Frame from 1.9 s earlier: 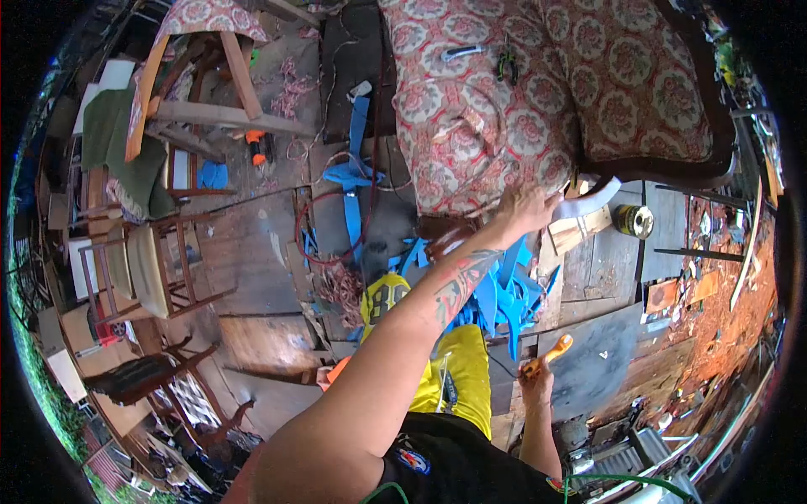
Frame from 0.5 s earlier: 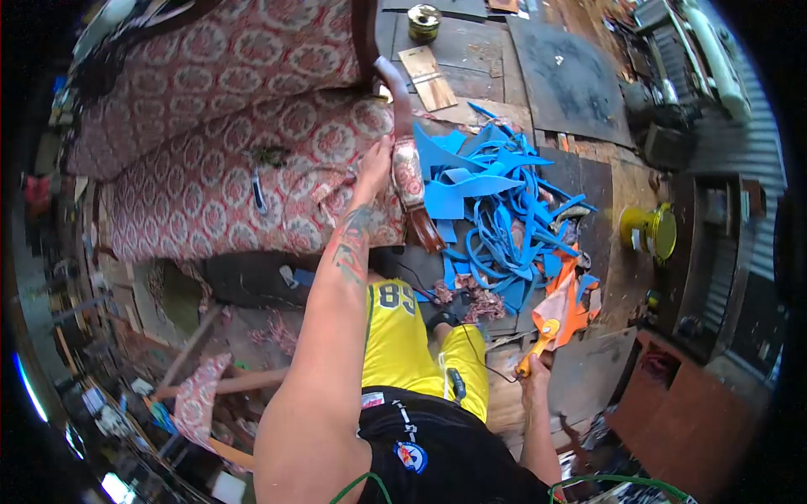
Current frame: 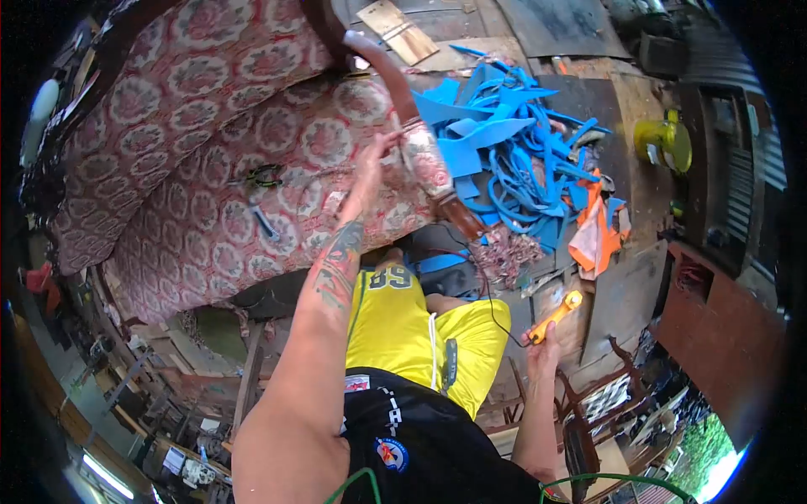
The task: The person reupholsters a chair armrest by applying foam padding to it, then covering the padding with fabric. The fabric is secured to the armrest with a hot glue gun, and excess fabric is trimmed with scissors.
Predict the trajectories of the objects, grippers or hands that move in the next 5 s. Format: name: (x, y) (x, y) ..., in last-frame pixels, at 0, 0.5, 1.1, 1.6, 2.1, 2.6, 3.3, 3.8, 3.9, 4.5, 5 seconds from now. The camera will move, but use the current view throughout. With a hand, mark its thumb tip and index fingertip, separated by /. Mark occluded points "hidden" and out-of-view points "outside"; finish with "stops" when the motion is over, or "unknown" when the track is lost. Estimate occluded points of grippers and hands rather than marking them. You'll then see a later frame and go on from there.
yellow-orange hot glue gun: (556, 315) (509, 328) (477, 344) (472, 346) (472, 356) (468, 363) (460, 353) (470, 353) (477, 353) (440, 333) (415, 342)
white and black utility knife: (264, 222) (264, 222) (248, 202) (283, 242) (316, 252) (303, 235) (242, 179) (274, 219) (274, 216) (278, 213) (171, 259)
green and black pliers: (258, 176) (258, 176) (258, 176) (258, 176) (258, 176) (258, 176) (264, 172) (262, 212) (263, 211) (265, 205) (162, 255)
left hand: (376, 132)/(395, 133) (299, 175)/(278, 171) (241, 205)/(245, 201) (269, 224)/(289, 231) (306, 252)/(320, 252) (307, 250)/(315, 248) (249, 164)/(253, 183) (280, 222)/(259, 216) (278, 221)/(260, 215) (279, 220)/(263, 220) (174, 263)/(167, 262)
right hand: (555, 322)/(541, 322) (506, 335)/(495, 335) (474, 352)/(463, 351) (470, 354)/(458, 354) (468, 365)/(454, 363) (464, 370)/(452, 370) (459, 363)/(449, 364) (466, 361)/(455, 362) (475, 360)/(464, 359) (438, 341)/(430, 343) (410, 346)/(409, 353)

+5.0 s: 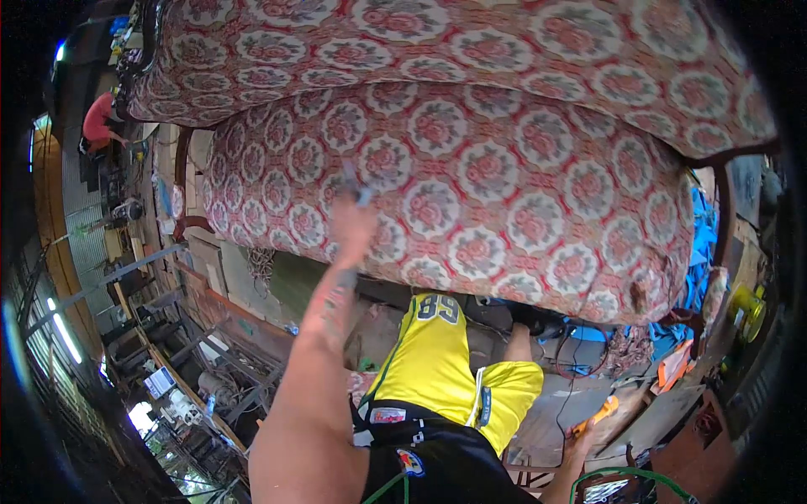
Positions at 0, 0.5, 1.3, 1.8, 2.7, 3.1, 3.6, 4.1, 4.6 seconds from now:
yellow-orange hot glue gun: (599, 415) (582, 408) (562, 412) (568, 411) (549, 407) (546, 418) (549, 422) (545, 420) (538, 423)
white and black utility knife: (366, 195) (297, 202) (287, 202) stops
green and black pliers: (351, 180) (288, 184) stops
flat yellow and black tool: hidden hidden (704, 196) (689, 213) hidden hidden hidden hidden hidden
long floral fabric trim strip: (643, 285) (643, 285) (643, 285) (643, 285) (643, 285) (643, 285) (643, 285) (642, 327) (639, 311)
left hand: (367, 204)/(350, 194) (309, 193)/(294, 192) (684, 181)/(684, 158) (660, 207)/(662, 190) (489, 133)/(460, 109) (626, 241)/(641, 210) (632, 322)/(660, 299) (638, 334)/(652, 340) (681, 287)/(678, 299)
right hand: (596, 418)/(585, 421) (570, 416)/(562, 422) (553, 418)/(543, 418) (563, 417)/(553, 418) (536, 414)/(527, 418) (534, 423)/(524, 426) (540, 426)/(532, 424) (536, 425)/(528, 421) (529, 429)/(520, 425)

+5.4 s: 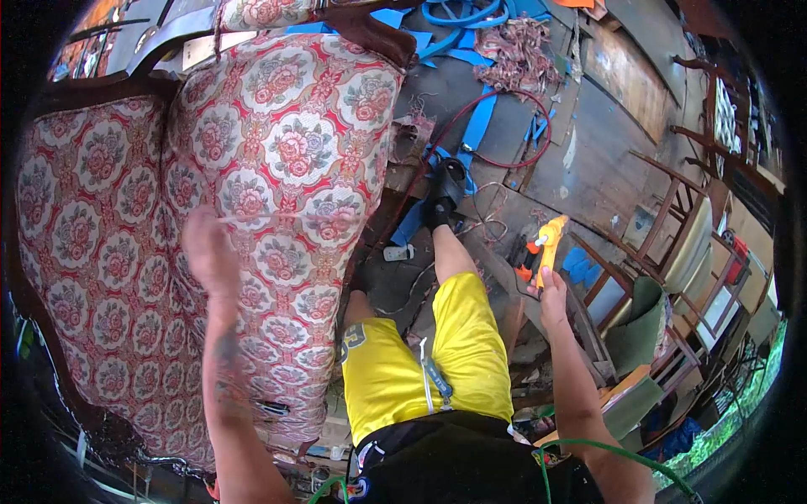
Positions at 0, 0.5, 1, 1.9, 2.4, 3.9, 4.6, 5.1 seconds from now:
yellow-orange hot glue gun: (549, 247) (552, 229) (566, 183) (563, 127) (506, 241) (635, 386) (631, 384) (625, 385)
long floral fabric trim strip: (284, 217) (342, 169) stops
left hand: (220, 223)/(216, 217) (288, 157)/(264, 131) (261, 111)/(238, 99) unknown
right hand: (545, 267)/(536, 273) (546, 250)/(537, 256) (563, 210)/(552, 213) (549, 160)/(541, 157) (466, 274)/(487, 283) (633, 372)/(617, 370) (631, 388)/(618, 394) (630, 390)/(619, 401)

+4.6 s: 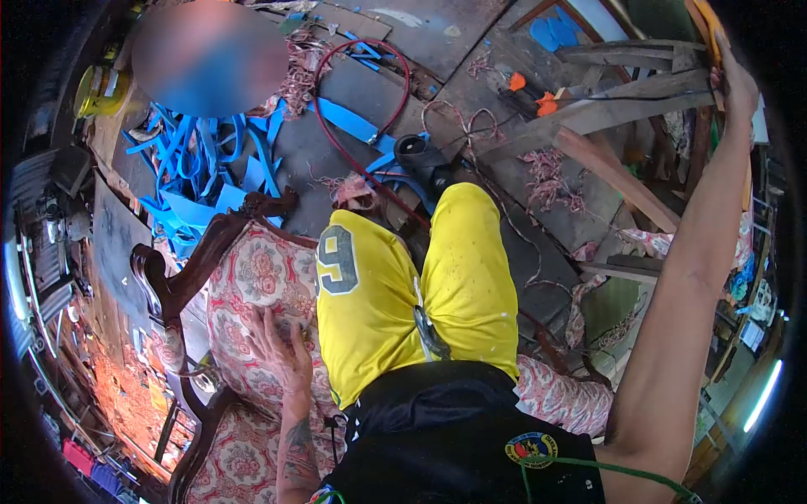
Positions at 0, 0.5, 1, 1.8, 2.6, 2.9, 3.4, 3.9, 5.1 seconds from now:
left hand: (292, 327)/(265, 309) (288, 328)/(267, 308) (270, 325)/(257, 305) (479, 121)/(474, 99) (545, 153)/(536, 149) (531, 140)/(524, 140) (510, 133)/(507, 130) (503, 113)/(503, 111) (525, 158)/(518, 148)

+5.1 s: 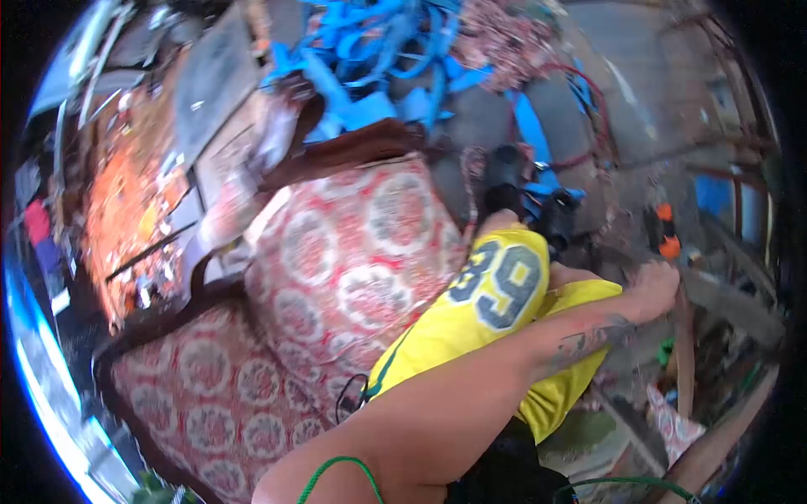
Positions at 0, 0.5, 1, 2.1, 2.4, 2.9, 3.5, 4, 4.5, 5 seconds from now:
long floral fabric trim strip: (366, 343) (366, 343) (301, 185) (359, 166) (352, 173) (346, 190) (347, 180) (348, 174) stops
left hand: (662, 294)/(661, 282) (373, 262)/(371, 246) (241, 255)/(227, 253) (197, 266)/(181, 262) (201, 245)/(194, 233) (202, 244)/(195, 231) (207, 243)/(199, 233) (209, 244)/(201, 232) (208, 245)/(195, 231) (220, 254)/(201, 253)

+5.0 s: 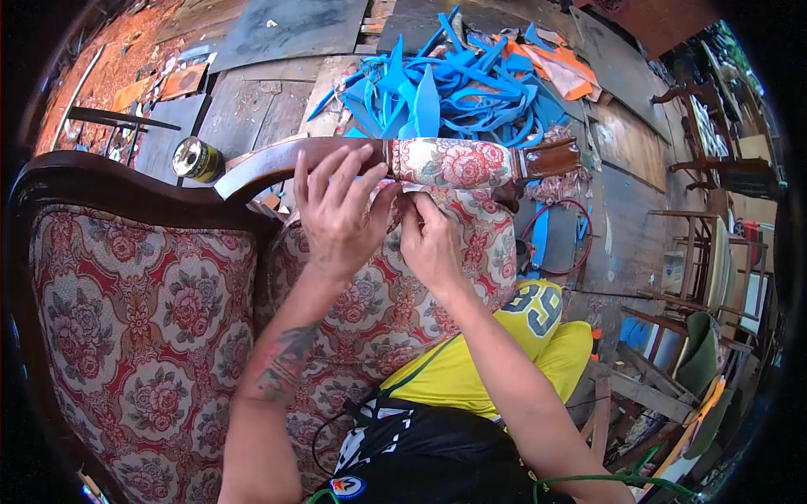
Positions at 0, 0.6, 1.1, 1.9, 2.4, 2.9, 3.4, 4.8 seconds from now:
long floral fabric trim strip: (398, 186) (399, 185) (398, 184) (399, 200) (394, 202) (382, 203) (385, 209) (371, 198)
left hand: (388, 184)/(385, 166) (388, 158)/(380, 150) (380, 151)/(391, 140) (393, 181)/(390, 140) (391, 179)/(390, 141) (392, 184)/(392, 140) (393, 186)/(389, 141) (372, 155)/(368, 120)
right hand: (404, 203)/(403, 198) (405, 202)/(404, 194) (400, 198)/(401, 193) (399, 218)/(409, 216) (382, 224)/(398, 220) (369, 219)/(391, 212) (509, 302)/(515, 292) (706, 394)/(704, 399)

